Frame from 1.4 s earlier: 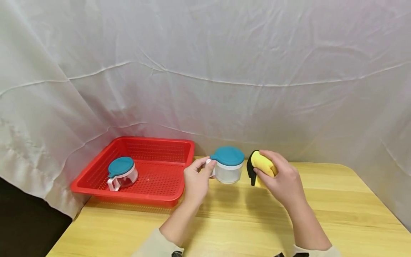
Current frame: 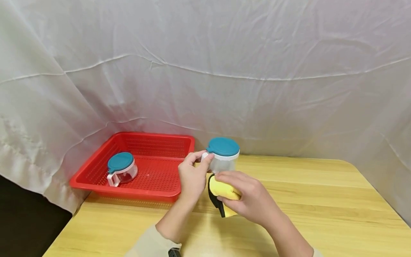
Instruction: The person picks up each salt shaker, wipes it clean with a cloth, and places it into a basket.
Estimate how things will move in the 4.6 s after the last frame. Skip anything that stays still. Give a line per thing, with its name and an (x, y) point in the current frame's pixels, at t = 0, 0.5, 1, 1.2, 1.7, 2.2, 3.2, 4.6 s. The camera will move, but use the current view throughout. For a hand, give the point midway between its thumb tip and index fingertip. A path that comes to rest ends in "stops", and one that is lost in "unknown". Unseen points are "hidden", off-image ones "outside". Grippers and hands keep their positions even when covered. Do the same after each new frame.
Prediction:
yellow cloth with black trim: (223, 193) (229, 182) (227, 184) (230, 181) (226, 184) (234, 179) (233, 180) (241, 176)
right hand: (219, 189) (225, 176) (223, 177) (225, 173) (223, 177) (230, 171) (230, 170) (237, 166)

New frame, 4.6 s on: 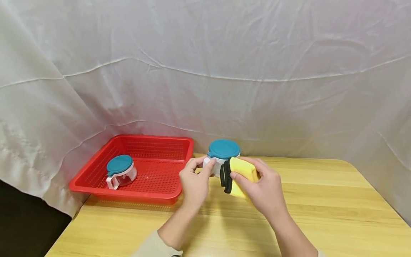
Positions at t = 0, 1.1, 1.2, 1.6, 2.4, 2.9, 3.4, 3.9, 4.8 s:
yellow cloth with black trim: (239, 176) (229, 182) (230, 182) (227, 184) (239, 176) (234, 179) (240, 176) (233, 180) (242, 175)
left hand: (214, 158) (209, 154) (209, 154) (212, 156) (209, 155) (211, 156) (212, 156) (213, 157) (203, 152)
right hand: (235, 167) (225, 175) (226, 174) (223, 177) (236, 167) (232, 171) (236, 167) (230, 172) (239, 166)

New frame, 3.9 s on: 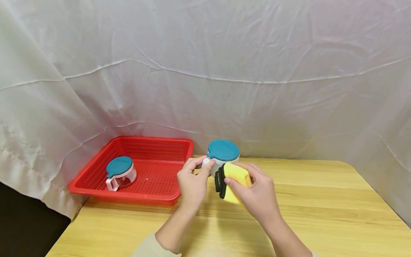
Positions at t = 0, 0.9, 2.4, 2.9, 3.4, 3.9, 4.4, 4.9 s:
clear salt shaker with teal lid: (223, 156) (216, 155) (218, 159) (222, 158) (221, 158) (220, 156) (217, 156) (214, 154)
yellow cloth with black trim: (234, 181) (243, 176) (249, 179) (239, 186) (251, 179) (231, 190) (246, 180) (239, 184)
left hand: (213, 158) (203, 153) (204, 153) (211, 157) (207, 155) (206, 154) (202, 152) (198, 150)
right hand: (230, 173) (239, 167) (243, 166) (234, 173) (246, 166) (227, 179) (240, 169) (233, 174)

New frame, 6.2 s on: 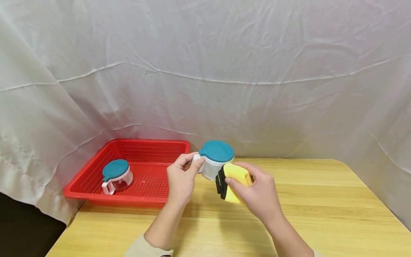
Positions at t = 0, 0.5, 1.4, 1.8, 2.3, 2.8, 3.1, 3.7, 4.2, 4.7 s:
yellow cloth with black trim: (234, 182) (245, 175) (230, 186) (244, 176) (245, 175) (242, 175) (230, 182) (237, 177) (246, 174) (239, 181)
left hand: (203, 155) (203, 156) (195, 151) (195, 152) (200, 154) (201, 156) (197, 152) (197, 153) (201, 156) (193, 152)
right hand: (230, 173) (241, 166) (227, 177) (239, 167) (241, 167) (238, 168) (228, 176) (233, 172) (240, 167) (235, 174)

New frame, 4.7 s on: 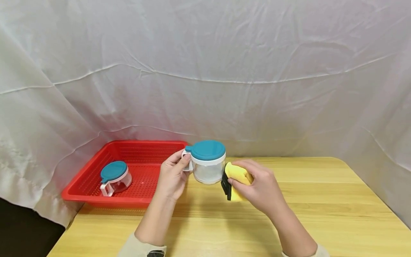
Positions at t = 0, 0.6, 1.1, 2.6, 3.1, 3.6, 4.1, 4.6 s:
clear salt shaker with teal lid: (207, 161) (213, 168) (204, 161) (215, 175) (215, 183) (215, 189) (218, 196) (220, 200)
yellow cloth with black trim: (237, 181) (244, 177) (232, 184) (241, 169) (235, 169) (230, 163) (227, 167) (222, 169)
left hand: (191, 152) (196, 157) (188, 151) (200, 161) (201, 165) (200, 169) (204, 175) (208, 177)
right hand: (232, 173) (238, 170) (227, 177) (237, 167) (235, 169) (230, 170) (228, 173) (225, 176)

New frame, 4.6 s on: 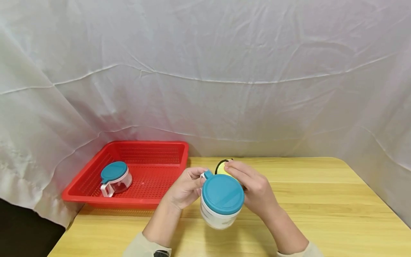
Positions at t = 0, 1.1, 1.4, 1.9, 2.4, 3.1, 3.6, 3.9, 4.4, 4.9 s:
clear salt shaker with teal lid: (222, 201) (211, 171) (206, 162) (210, 160) (213, 159) (212, 158) (218, 163) (219, 164) (218, 165) (220, 175)
yellow cloth with black trim: (223, 169) (240, 170) (234, 172) (235, 170) (238, 168) (234, 171) (246, 164) (241, 169) (228, 174) (225, 164)
left hand: (209, 177) (195, 156) (188, 151) (193, 153) (198, 157) (197, 157) (203, 160) (206, 162) (211, 165) (217, 170)
right hand: (227, 176) (234, 167) (229, 170) (231, 169) (235, 166) (230, 171) (243, 162) (237, 169) (226, 173) (223, 161)

